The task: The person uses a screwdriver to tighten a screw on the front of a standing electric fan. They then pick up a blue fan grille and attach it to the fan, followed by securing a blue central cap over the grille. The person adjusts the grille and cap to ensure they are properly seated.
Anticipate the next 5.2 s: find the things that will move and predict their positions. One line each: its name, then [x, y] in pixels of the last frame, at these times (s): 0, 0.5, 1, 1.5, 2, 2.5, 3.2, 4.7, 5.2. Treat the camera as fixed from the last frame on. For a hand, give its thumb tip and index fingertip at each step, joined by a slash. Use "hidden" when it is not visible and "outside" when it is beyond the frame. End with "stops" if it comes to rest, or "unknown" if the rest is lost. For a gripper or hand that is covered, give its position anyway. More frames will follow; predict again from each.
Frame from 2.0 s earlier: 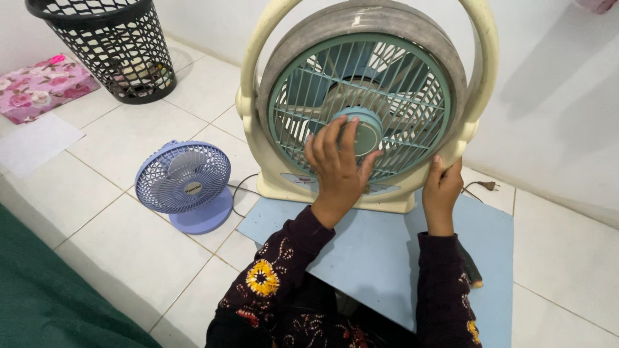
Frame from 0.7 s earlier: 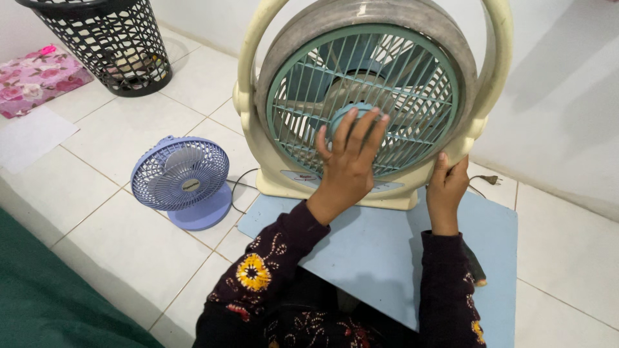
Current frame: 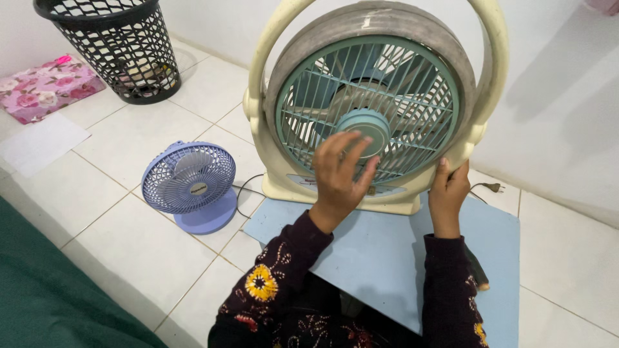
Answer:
left hand: [379, 159]/[369, 136] [378, 159]/[380, 121] [396, 178]/[402, 169] [388, 156]/[364, 121] [391, 152]/[397, 134] [373, 159]/[363, 124] [250, 112]/[224, 87] [267, 120]/[244, 90] [267, 120]/[245, 91]
right hand: [444, 159]/[448, 153] [444, 160]/[449, 152] [445, 161]/[448, 153] [446, 160]/[452, 153] [446, 160]/[450, 155] [446, 159]/[449, 153] [368, 169]/[381, 137] [357, 164]/[379, 125] [363, 168]/[384, 133]

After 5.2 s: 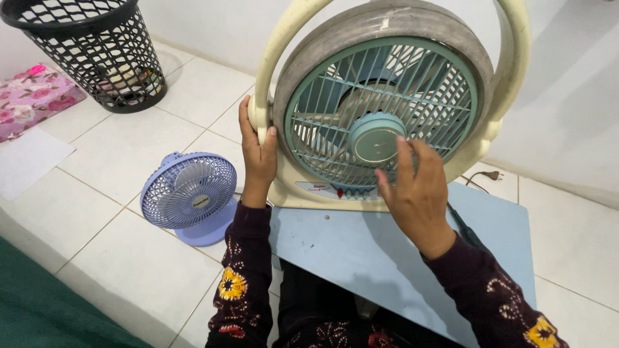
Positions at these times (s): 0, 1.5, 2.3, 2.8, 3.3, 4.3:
left hand: [273, 128]/[247, 98] [272, 128]/[245, 98] [273, 129]/[245, 98] [271, 129]/[245, 99] [325, 162]/[302, 146] [380, 164]/[401, 134]
right hand: [378, 172]/[401, 136] [382, 171]/[395, 130] [378, 165]/[378, 130] [360, 162]/[402, 128] [449, 158]/[495, 139] [440, 172]/[459, 157]

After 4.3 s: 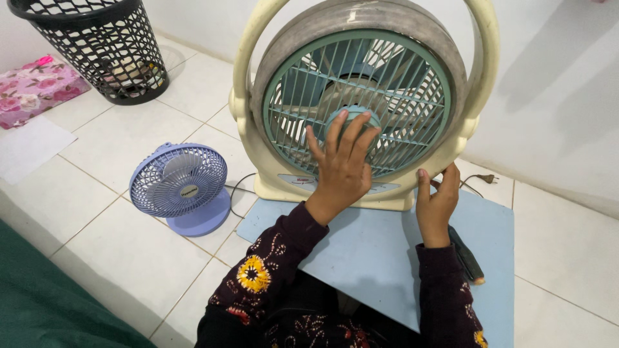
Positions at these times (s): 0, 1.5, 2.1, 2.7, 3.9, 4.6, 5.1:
left hand: [358, 158]/[376, 128] [370, 156]/[381, 134] [369, 153]/[348, 120] [348, 165]/[353, 129] [264, 147]/[242, 129] stops
right hand: [421, 169]/[440, 154] [421, 170]/[439, 155] [421, 170]/[440, 155] [419, 172]/[443, 154] [357, 153]/[374, 121] [355, 156]/[355, 121] [355, 164]/[374, 132]

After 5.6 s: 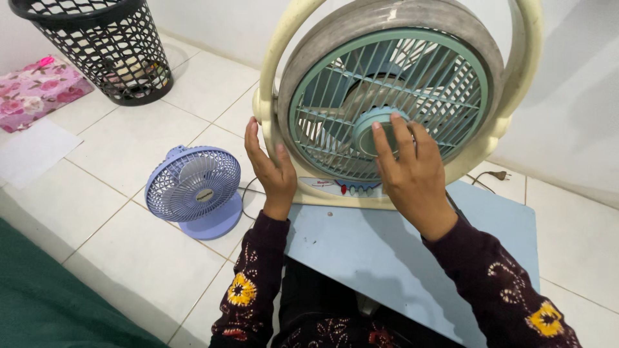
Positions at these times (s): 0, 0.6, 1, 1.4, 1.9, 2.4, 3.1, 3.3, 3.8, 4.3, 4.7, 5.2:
left hand: [278, 145]/[254, 124] [273, 143]/[255, 122] [273, 144]/[256, 123] [273, 142]/[256, 123] [276, 144]/[257, 123] [300, 121]/[241, 68] [299, 119]/[259, 72] stops
right hand: [384, 155]/[377, 125] [358, 157]/[400, 120] [391, 156]/[364, 127] [370, 157]/[384, 120] [364, 160]/[393, 120] [392, 157]/[368, 128] [363, 158]/[399, 124] [365, 164]/[397, 125] [385, 158]/[362, 132] [373, 158]/[383, 125] [367, 164]/[386, 127] [383, 153]/[368, 126]

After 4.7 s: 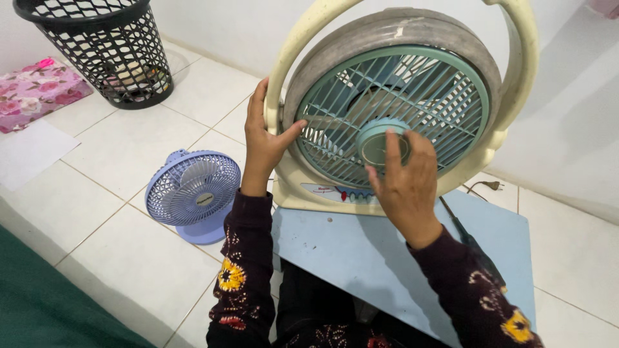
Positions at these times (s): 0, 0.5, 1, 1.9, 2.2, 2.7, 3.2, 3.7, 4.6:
right hand: [371, 168]/[391, 132] [386, 157]/[374, 131] [364, 160]/[398, 131] [379, 162]/[384, 130] [362, 157]/[403, 133] [383, 164]/[368, 137] [383, 165]/[382, 131] [360, 154]/[407, 130] [386, 152]/[367, 135]

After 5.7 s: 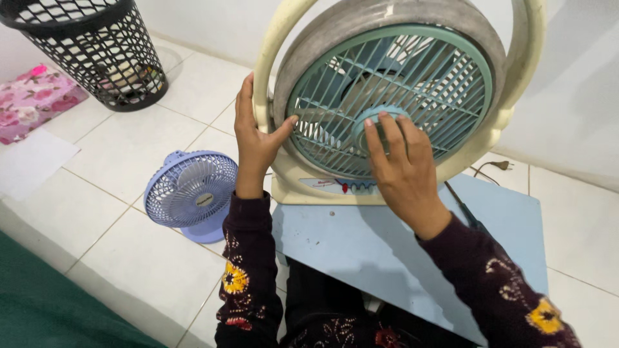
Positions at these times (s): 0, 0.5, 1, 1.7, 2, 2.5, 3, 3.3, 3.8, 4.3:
teal round fan cap: [383, 131] [383, 133] [382, 134] [383, 133] [379, 129] [385, 119] stops
large cream electric fan: [388, 103] [388, 103] [388, 103] [385, 106] [384, 102] [397, 95] [400, 93] [397, 99] stops
small lavender desk fan: [194, 194] [194, 194] [194, 194] [194, 194] [194, 194] [194, 194] [194, 194] [194, 194] [188, 201] [180, 203]
left hand: [294, 119]/[250, 73] [293, 118]/[250, 73] [293, 118]/[250, 74] [283, 146]/[246, 115] [272, 132]/[261, 112] [285, 103]/[289, 91] [290, 105]/[279, 87] [221, 169]/[184, 151] [177, 215]/[116, 205] [167, 209]/[143, 199]
right hand: [377, 152]/[369, 122] [382, 153]/[372, 122] [358, 148]/[399, 120] [500, 113]/[526, 92] [501, 115]/[498, 94] [538, 125]/[537, 108] [531, 145]/[546, 128] [402, 202]/[417, 189] [321, 203]/[321, 194] [328, 201]/[327, 195]

